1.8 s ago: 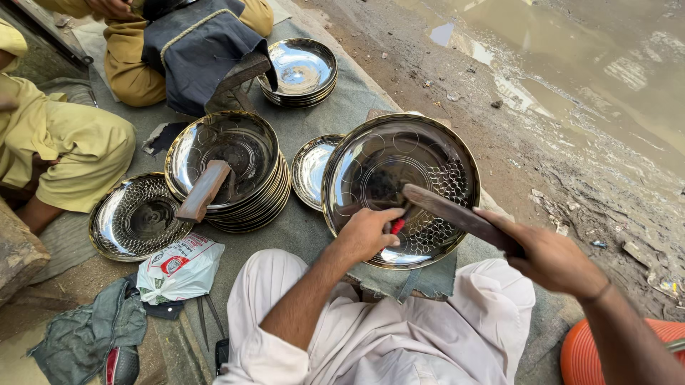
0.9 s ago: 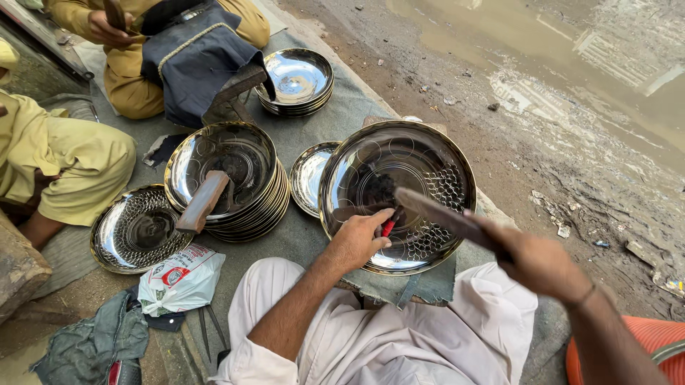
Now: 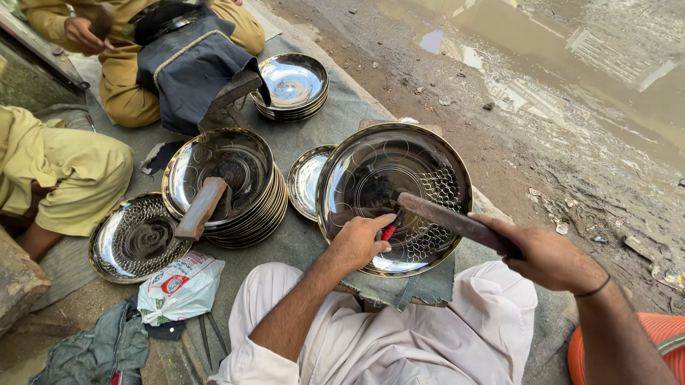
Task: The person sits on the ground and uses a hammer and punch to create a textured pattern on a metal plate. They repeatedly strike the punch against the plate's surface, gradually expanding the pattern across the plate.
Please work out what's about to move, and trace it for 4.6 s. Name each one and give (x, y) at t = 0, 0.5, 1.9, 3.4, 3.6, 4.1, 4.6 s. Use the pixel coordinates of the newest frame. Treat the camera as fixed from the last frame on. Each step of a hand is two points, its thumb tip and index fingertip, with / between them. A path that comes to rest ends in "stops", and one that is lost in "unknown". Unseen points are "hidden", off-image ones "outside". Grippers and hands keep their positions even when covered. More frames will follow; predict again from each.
long dark wooden mallet stick: (462, 226) (465, 205) (456, 177) (512, 273) (505, 215) (449, 176) (481, 180)
left hand: (389, 251)/(392, 217) (390, 251)/(391, 219) (390, 241)/(376, 219) (404, 245)/(399, 215) (402, 249)/(392, 218) (395, 244)/(381, 225) (392, 239)/(377, 229)
right hand: (497, 259)/(481, 208) (489, 258)/(480, 205) (467, 195)/(425, 157) (502, 321)/(532, 277) (507, 266)/(522, 213) (472, 202)/(435, 166) (457, 187)/(424, 164)

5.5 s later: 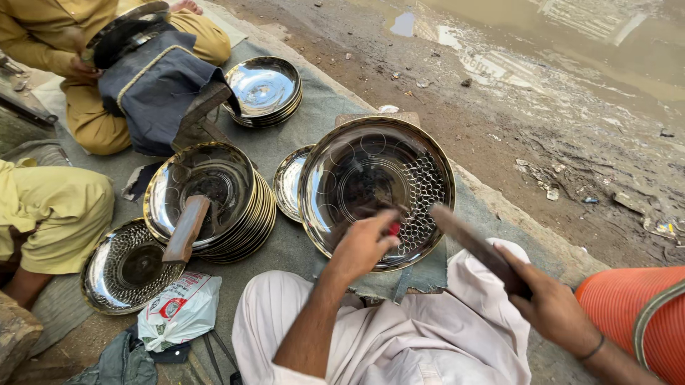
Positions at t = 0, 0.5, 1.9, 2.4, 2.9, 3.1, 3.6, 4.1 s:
long dark wooden mallet stick: (484, 253) (426, 160) (452, 163) (431, 130) (462, 150) (495, 215) (478, 220) (444, 174)
red-handled metal punch: (394, 228) (368, 221) (373, 213) (365, 221) (392, 206) (414, 215) (387, 212) (392, 208)
left hand: (401, 240)/(397, 205) (382, 235)/(365, 209) (388, 223)/(374, 206) (383, 220)/(364, 222) (405, 222)/(394, 199) (416, 233)/(413, 206) (401, 224)/(384, 199) (403, 223)/(393, 199)
right hand: (504, 298)/(499, 240) (464, 171)/(419, 153) (478, 173)/(435, 141) (418, 142)/(370, 135) (490, 168)/(448, 141) (522, 248)/(505, 188) (482, 258)/(482, 220) (469, 193)/(434, 159)

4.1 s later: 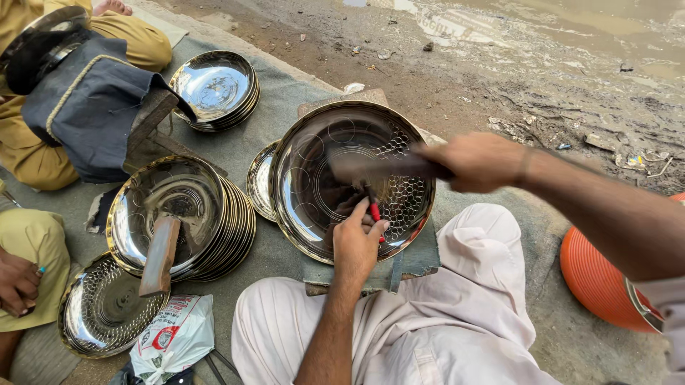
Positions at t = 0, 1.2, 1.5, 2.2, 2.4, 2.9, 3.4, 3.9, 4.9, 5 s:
long dark wooden mallet stick: (423, 167) (498, 269) (510, 261) (517, 250) (470, 199) (477, 156) (491, 249) (503, 266) (461, 148) (422, 149)
red-handled metal punch: (375, 209) (415, 229) (416, 234) (378, 210) (374, 215) (379, 208) (417, 224) (413, 226) (366, 211) (371, 207)
left hand: (387, 223)/(374, 198) (408, 244)/(430, 217) (406, 246)/(431, 226) (389, 219)/(377, 196) (389, 220)/(367, 203) (393, 221)/(375, 198) (418, 238)/(427, 211) (410, 239)/(423, 214) (381, 217)/(362, 201) (384, 216)/(366, 196)
right hand: (451, 183)/(410, 152) (499, 311)/(515, 262) (506, 300)/(521, 250) (486, 275)/(495, 252) (469, 238)/(471, 214) (463, 170)/(425, 149) (505, 286)/(513, 230) (503, 288)/(520, 237) (435, 162)/(393, 147) (451, 157)/(403, 132)

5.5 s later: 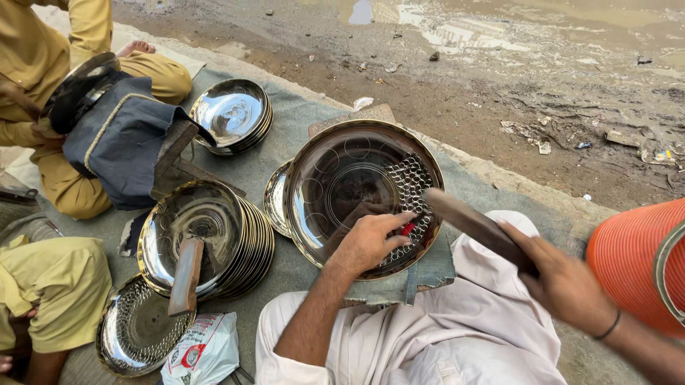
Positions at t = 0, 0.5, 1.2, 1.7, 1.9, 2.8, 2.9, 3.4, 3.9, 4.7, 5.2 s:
long dark wooden mallet stick: (492, 236) (526, 260) (496, 189) (452, 149) (467, 155) (506, 238) (529, 252) (472, 191) (440, 178) (444, 188) (419, 179)
red-handled metal punch: (408, 228) (409, 226) (360, 217) (362, 221) (372, 211) (405, 219) (408, 223) (384, 212) (344, 215) (367, 222) (356, 221)
left hand: (409, 242)/(413, 213) (409, 242)/(420, 211) (374, 220)/(354, 203) (374, 220)/(351, 207) (382, 219)/(364, 198) (404, 231)/(420, 204) (403, 230)/(424, 211) (388, 221)/(384, 192) (356, 218)/(336, 199) (374, 234)/(365, 206) (366, 229)/(349, 208)
right hand: (517, 278)/(504, 222) (509, 289)/(537, 237) (487, 188)/(438, 165) (419, 177)/(371, 156) (467, 167)/(417, 148) (514, 284)/(525, 232) (513, 285)/(533, 237) (495, 223)/(475, 181) (469, 190)/(420, 157) (478, 217)/(440, 178) (453, 189)/(406, 170)

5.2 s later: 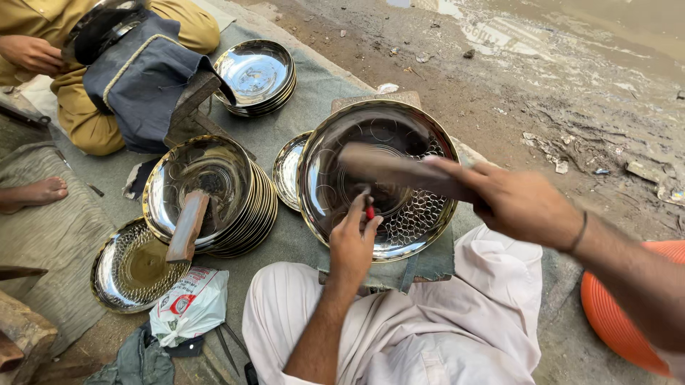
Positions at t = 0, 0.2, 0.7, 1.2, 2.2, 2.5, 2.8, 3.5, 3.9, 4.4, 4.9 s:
long dark wooden mallet stick: (444, 180) (505, 241) (502, 252) (465, 172) (455, 193) (484, 228) (479, 284) (469, 252) (428, 166) (457, 161) (460, 168)
red-handled metal punch: (369, 211) (403, 224) (398, 231) (360, 220) (370, 219) (395, 230) (401, 249) (394, 229) (359, 211) (342, 222) (360, 213)
left hand: (378, 220)/(365, 196) (400, 236)/(413, 210) (395, 245)/(407, 220) (374, 228)/(356, 207) (381, 235)/(367, 200) (394, 248)/(410, 214) (392, 265)/(421, 246) (393, 243)/(412, 221) (370, 221)/(353, 193) (356, 224)/(334, 211) (370, 225)/(355, 199)
right hand: (477, 196)/(433, 168) (501, 283)/(525, 232) (498, 301)/(506, 251) (461, 180)/(409, 157) (490, 206)/(446, 163) (508, 286)/(497, 234) (494, 329)/(508, 281) (491, 290)/(506, 249) (478, 185)/(427, 160) (435, 161)/(390, 152) (461, 175)/(416, 157)

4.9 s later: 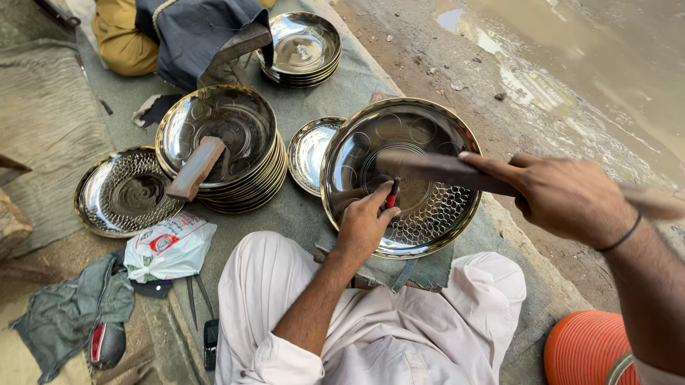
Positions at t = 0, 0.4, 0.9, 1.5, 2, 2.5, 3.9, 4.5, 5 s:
long dark wooden mallet stick: (514, 182) (499, 255) (462, 220) (424, 169) (479, 180) (501, 253) (471, 278) (485, 187) (487, 201)
red-handled metal punch: (392, 198) (416, 217) (382, 203) (370, 208) (392, 199) (420, 228) (413, 232) (373, 209) (362, 206)
left hand: (398, 212)/(391, 184) (412, 232)/(433, 208) (390, 216)/(382, 189) (382, 214)/(365, 199) (400, 214)/(393, 188) (412, 243)/(431, 221) (403, 247)/(430, 228) (383, 220)/(369, 194) (377, 212)/(361, 196)
right hand: (512, 189)/(472, 160) (496, 305)/(517, 252) (495, 262)/(483, 210) (430, 179)/(388, 150) (472, 187)/(441, 151) (497, 312)/(511, 257) (475, 322)/(508, 283) (471, 190)/(428, 159) (490, 207)/(444, 170)

